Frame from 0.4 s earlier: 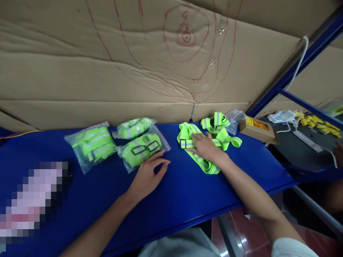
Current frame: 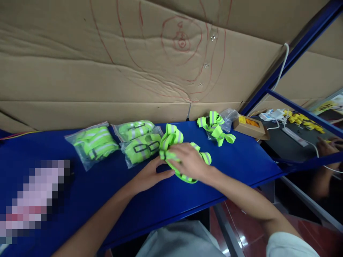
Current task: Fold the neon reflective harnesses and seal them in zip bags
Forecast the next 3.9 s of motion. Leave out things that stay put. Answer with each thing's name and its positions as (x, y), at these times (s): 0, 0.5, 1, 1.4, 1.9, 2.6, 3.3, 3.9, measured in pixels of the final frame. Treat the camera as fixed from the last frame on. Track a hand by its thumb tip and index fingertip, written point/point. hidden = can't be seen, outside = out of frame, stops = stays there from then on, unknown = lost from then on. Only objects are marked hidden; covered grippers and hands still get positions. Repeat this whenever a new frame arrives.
neon reflective harness with black buckle: (180, 151) (161, 148) (177, 179) (179, 180) (203, 186) (200, 185) (186, 180) (182, 186)
left hand: (174, 171)/(174, 159) (159, 161)/(164, 147) (161, 192)/(172, 196) (165, 152)/(175, 144) (178, 144)/(177, 147) (176, 150)/(180, 148) (183, 142)/(185, 131) (173, 143)/(175, 134)
right hand: (169, 160)/(166, 156) (197, 171)/(195, 152) (204, 147)/(202, 144) (193, 157)/(187, 153) (238, 163)/(232, 171) (188, 151)/(186, 134) (188, 128)/(188, 130) (180, 141)/(174, 130)

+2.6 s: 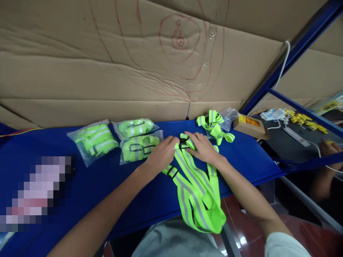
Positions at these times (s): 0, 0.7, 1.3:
neon reflective harness with black buckle: (197, 184) (181, 178) (178, 184)
left hand: (174, 149)/(178, 146) (180, 140)/(182, 129) (171, 141)/(172, 132)
right hand: (186, 150)/(184, 133) (184, 126)/(185, 129) (177, 139)/(172, 128)

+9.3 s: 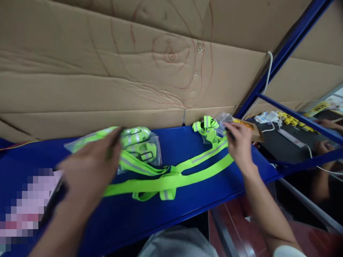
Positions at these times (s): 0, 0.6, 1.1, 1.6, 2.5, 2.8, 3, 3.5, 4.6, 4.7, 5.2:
neon reflective harness with black buckle: (166, 175) (169, 163) (172, 162) (163, 158) (154, 153) (156, 153) (155, 152) (158, 153) (161, 157) (161, 157) (159, 153)
right hand: (228, 136)/(224, 124) (184, 148)/(172, 132) (186, 133)/(171, 114) (177, 119)/(162, 91) (174, 117)/(151, 117) (163, 113)/(157, 118) (166, 105)/(154, 115) (165, 103)/(176, 118) (166, 134)/(155, 121) (179, 136)/(161, 118) (165, 120)/(160, 115)

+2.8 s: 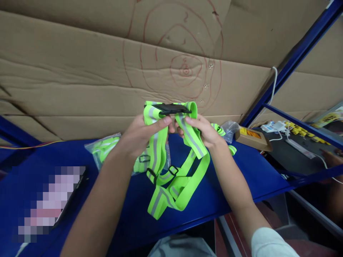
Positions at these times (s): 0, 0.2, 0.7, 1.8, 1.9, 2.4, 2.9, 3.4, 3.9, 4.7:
neon reflective harness with black buckle: (174, 153) (172, 153) (174, 155) (177, 158) (178, 158) (175, 155) (182, 148) (174, 156) (175, 147) (174, 144)
left hand: (175, 118)/(174, 125) (177, 118)/(174, 111) (178, 118)/(181, 114) (183, 128)/(182, 119) (184, 128)/(182, 118) (187, 131)/(179, 121) (193, 144)/(200, 136) (183, 134)/(191, 127) (184, 128)/(187, 124) (184, 138)/(188, 126)
right hand: (182, 119)/(174, 123) (184, 112)/(171, 120) (184, 110)/(190, 124) (184, 137)/(172, 125) (197, 139)/(178, 123) (184, 125)/(176, 120) (190, 119)/(190, 107) (193, 148)/(179, 127) (180, 126)/(180, 115) (203, 135)/(187, 104)

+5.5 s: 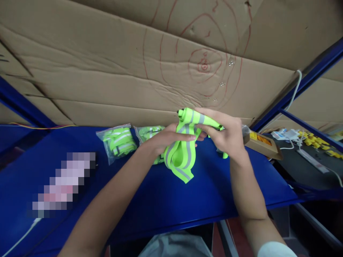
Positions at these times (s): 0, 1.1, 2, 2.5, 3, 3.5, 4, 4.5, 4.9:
neon reflective harness with black buckle: (188, 139) (191, 121) (188, 119) (166, 148) (174, 156) (175, 159) (172, 160) (175, 164) (179, 175)
clear plastic zip bag: (245, 131) (245, 131) (245, 131) (240, 135) (236, 114) (190, 145) (189, 138) (190, 140) (177, 139)
left hand: (198, 139)/(200, 130) (193, 114)/(199, 113) (206, 136)/(199, 109) (170, 148)/(168, 141) (175, 156)/(176, 149) (178, 160)/(178, 152) (178, 163)/(165, 148) (181, 172)/(177, 154) (184, 182)/(183, 161)
right hand: (198, 127)/(192, 111) (199, 121)/(191, 109) (201, 117)/(189, 99) (235, 143)/(236, 143) (233, 127)/(230, 128) (189, 156)/(188, 158) (191, 158)/(187, 155) (193, 155)/(192, 153) (187, 165)/(179, 164)

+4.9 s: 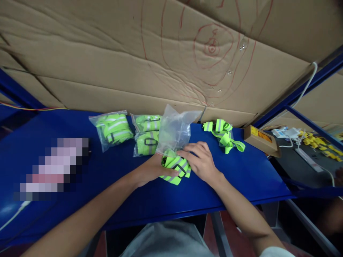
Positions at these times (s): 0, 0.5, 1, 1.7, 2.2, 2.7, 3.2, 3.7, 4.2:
neon reflective harness with black buckle: (176, 166) (173, 155) (168, 149) (177, 157) (175, 155) (177, 154) (172, 153) (170, 145) (175, 146)
clear plastic zip bag: (176, 128) (182, 125) (183, 124) (197, 133) (179, 125) (193, 127) (189, 122) (171, 117) (169, 112)
left hand: (181, 173)/(181, 153) (178, 159)/(168, 147) (172, 151)/(161, 141) (180, 160)/(177, 137) (177, 158)/(174, 144) (170, 159)/(180, 151) (181, 156)/(167, 143) (178, 153)/(160, 132) (181, 154)/(171, 133)
right hand: (186, 157)/(176, 155) (190, 149)/(185, 148) (188, 152)/(185, 151) (183, 156)/(179, 152) (183, 158)/(176, 149) (184, 157)/(181, 156) (189, 158)/(181, 150) (179, 153)/(179, 140) (178, 145)/(176, 137)

